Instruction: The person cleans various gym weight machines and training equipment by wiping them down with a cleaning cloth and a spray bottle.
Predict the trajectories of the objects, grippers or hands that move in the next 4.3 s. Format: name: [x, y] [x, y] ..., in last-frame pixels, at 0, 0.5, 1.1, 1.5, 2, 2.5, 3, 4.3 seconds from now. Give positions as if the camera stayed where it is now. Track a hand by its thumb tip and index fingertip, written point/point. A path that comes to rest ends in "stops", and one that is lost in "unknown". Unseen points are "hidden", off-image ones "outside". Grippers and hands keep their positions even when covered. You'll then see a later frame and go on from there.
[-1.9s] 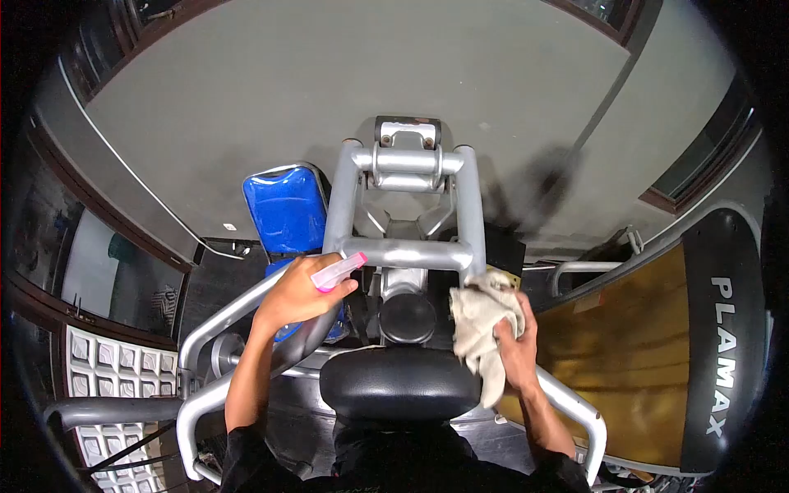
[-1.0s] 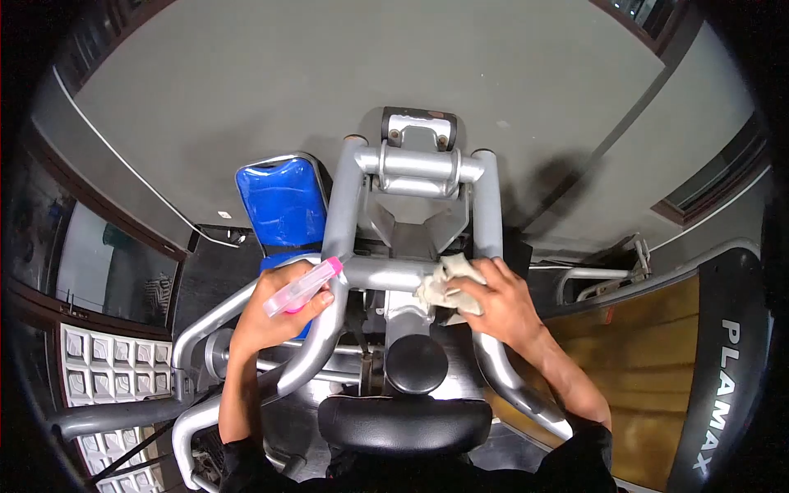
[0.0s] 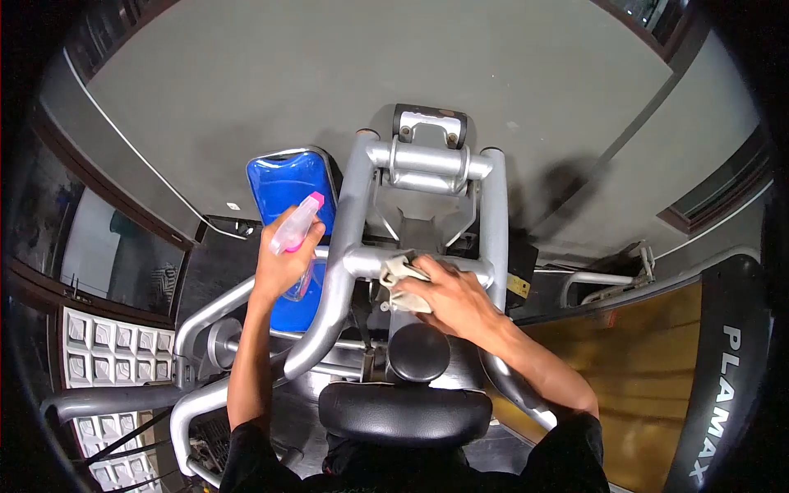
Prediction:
clear spray bottle with pink nozzle: [295, 237] [300, 238] [284, 232] [284, 232] [303, 241] [317, 240] [281, 246] [331, 424]
off-white cleaning cloth: [404, 283] [417, 296] [345, 197] [342, 180] [449, 275] [484, 150] [385, 149] [485, 333]
left hand: [322, 228]/[318, 227] [326, 225]/[321, 222] [304, 219]/[301, 222] [304, 219]/[300, 221] [324, 232]/[320, 232] [349, 236]/[345, 230] [303, 234]/[300, 231] [357, 441]/[353, 413]
right hand: [425, 313]/[404, 287] [434, 321]/[414, 295] [353, 192]/[328, 175] [360, 194]/[342, 171] [475, 292]/[449, 270] [500, 154]/[499, 129] [406, 158]/[386, 136] [499, 324]/[485, 296]

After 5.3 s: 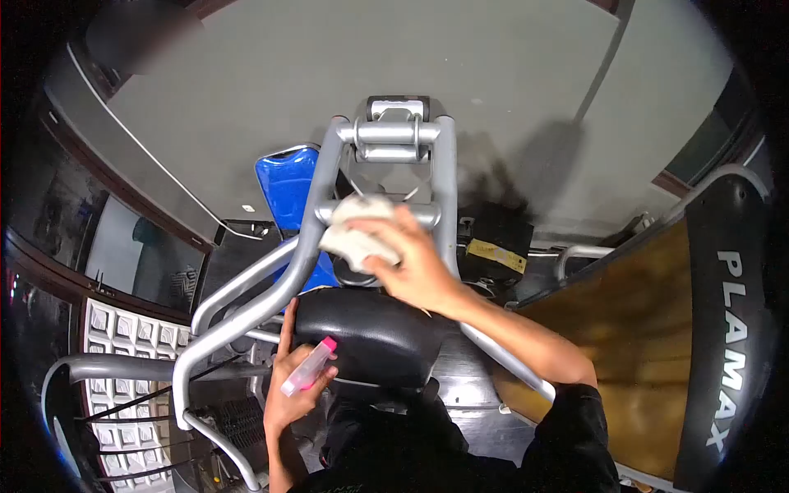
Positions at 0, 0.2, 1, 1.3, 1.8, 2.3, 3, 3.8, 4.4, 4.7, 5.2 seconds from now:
clear spray bottle with pink nozzle: [308, 371] [309, 371] [286, 369] [280, 380] [271, 452] outside outside outside outside hidden hidden
off-white cleaning cloth: [359, 232] [345, 256] [353, 264] [361, 274] [331, 353] outside outside outside outside outside outside
left hand: [334, 373]/[329, 363] [328, 371]/[325, 362] [306, 360]/[301, 359] [301, 370]/[296, 367] [288, 446]/[283, 438] outside outside outside outside outside outside
right hand: [374, 261]/[357, 226] [352, 277]/[349, 256] [370, 279]/[355, 254] [381, 285]/[368, 265] [366, 366]/[327, 357] outside outside outside outside unknown

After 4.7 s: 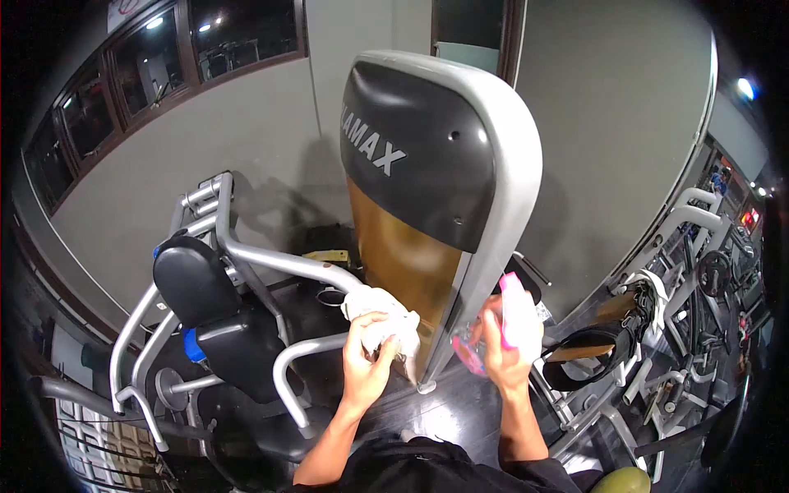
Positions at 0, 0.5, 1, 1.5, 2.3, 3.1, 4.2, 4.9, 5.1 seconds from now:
clear spray bottle with pink nozzle: [502, 330] [471, 251] [490, 254] [486, 254] [484, 258] [484, 265] [498, 265] [455, 196] [459, 203]
off-white cleaning cloth: [381, 322] [369, 312] [397, 211] [405, 111] [442, 220] [411, 112] [442, 112] [376, 95] [424, 103]
left hand: [396, 339]/[385, 321] [382, 324]/[362, 302] [419, 233]/[404, 211] [422, 117]/[418, 99] [446, 236]/[449, 242] [431, 108]/[424, 88] [458, 124]/[457, 101] [379, 69]/[376, 70] [440, 106]/[433, 87]
right hand: [481, 315]/[489, 298] [452, 230]/[457, 214] [497, 235]/[500, 218] [491, 244]/[498, 225] [482, 244]/[484, 231] [485, 251]/[489, 232] [515, 266]/[519, 235] [463, 203]/[462, 168] [470, 218]/[469, 178]

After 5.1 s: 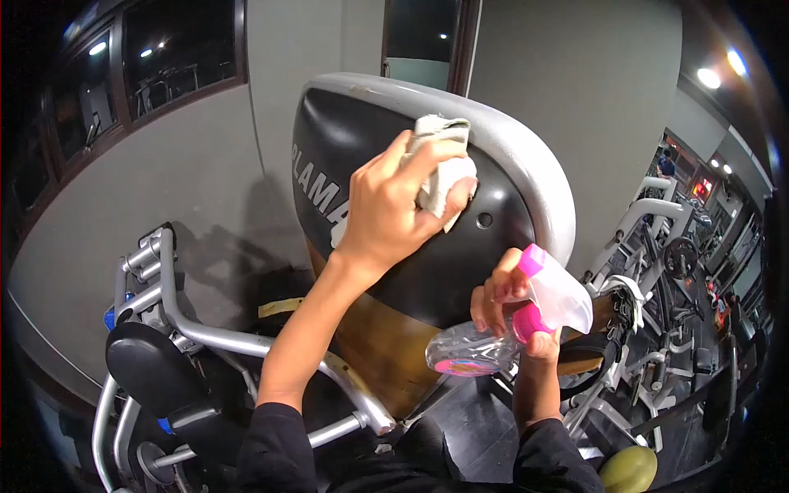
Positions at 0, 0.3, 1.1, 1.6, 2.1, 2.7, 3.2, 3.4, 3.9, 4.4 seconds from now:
clear spray bottle with pink nozzle: [512, 330] [514, 331] [514, 341] [510, 344] [506, 354] [507, 404] [543, 427] [549, 457] outside [533, 473]
off-white cleaning cloth: [439, 168] [334, 118] [340, 164] [374, 252] [325, 230] [368, 268] [458, 319] [471, 347] [422, 393] [400, 404]
left hand: [463, 173]/[452, 143] [362, 90]/[347, 79] [358, 177]/[343, 149] [392, 265]/[385, 242] [337, 229]/[323, 213] [392, 269]/[375, 253] [479, 319]/[478, 313] [485, 353]/[485, 344] [417, 376]/[411, 365] [400, 393]/[390, 382]
right hand: [534, 356]/[515, 288] [538, 362]/[521, 292] [542, 376]/[528, 317] [542, 369]/[531, 312] [531, 368]/[522, 321] [513, 406]/[517, 367] [549, 426]/[553, 393] [555, 455]/[558, 424] [534, 490]/[542, 480] [516, 464]/[530, 443]

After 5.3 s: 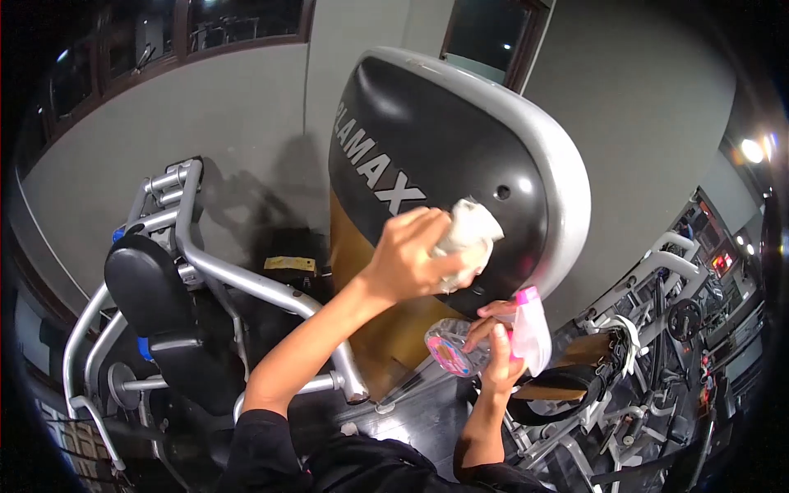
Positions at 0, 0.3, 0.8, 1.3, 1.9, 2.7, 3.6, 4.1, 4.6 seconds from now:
clear spray bottle with pink nozzle: [493, 343] [496, 343] [498, 344] [500, 345] [500, 344] [506, 348] [481, 353] stops
off-white cleaning cloth: [465, 239] [426, 143] [364, 188] [339, 232] [401, 311] [361, 278] [365, 290] [354, 273] [362, 287]
left hand: [466, 266]/[478, 244] [445, 131]/[441, 116] [368, 172]/[361, 161] [336, 217]/[330, 212] [415, 312]/[411, 304] [369, 268]/[361, 261] [359, 265]/[349, 257] [357, 250]/[351, 245] [360, 261]/[356, 255]
right hand: [490, 332]/[488, 309] [505, 328]/[505, 303] [505, 334]/[508, 305] [510, 330]/[506, 308] [506, 333]/[507, 306] [503, 336]/[508, 310] [479, 339]/[481, 323] [477, 343]/[477, 323] [474, 343]/[473, 331]

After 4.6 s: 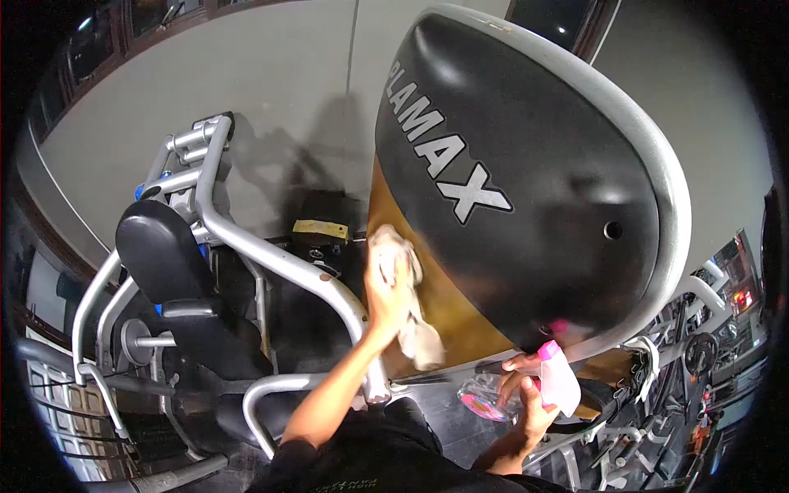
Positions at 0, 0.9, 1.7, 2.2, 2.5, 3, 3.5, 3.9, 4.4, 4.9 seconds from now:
clear spray bottle with pink nozzle: [525, 389] [523, 387] [521, 386] [522, 389] [521, 391] [501, 418] [501, 414] [510, 434] [513, 451] [504, 428]
off-white cleaning cloth: [402, 286] [387, 254] [420, 224] [435, 247] [486, 257] [568, 304] [604, 262] [499, 331] [570, 329] [469, 312]
left hand: [403, 255]/[398, 247] [397, 247]/[389, 237] [433, 229]/[423, 211] [454, 269]/[451, 247] [501, 275]/[507, 253] [550, 323]/[564, 338] [595, 294]/[629, 282] [511, 361]/[510, 372] [556, 332]/[577, 347] [457, 316]/[470, 317]
right hand: [521, 378]/[520, 360] [521, 376]/[521, 358] [516, 377]/[518, 356] [520, 376]/[524, 354] [518, 375]/[522, 357] [497, 412]/[499, 397] [489, 412]/[489, 397] [499, 437]/[496, 418] [504, 455]/[507, 441] [494, 433]/[496, 414]

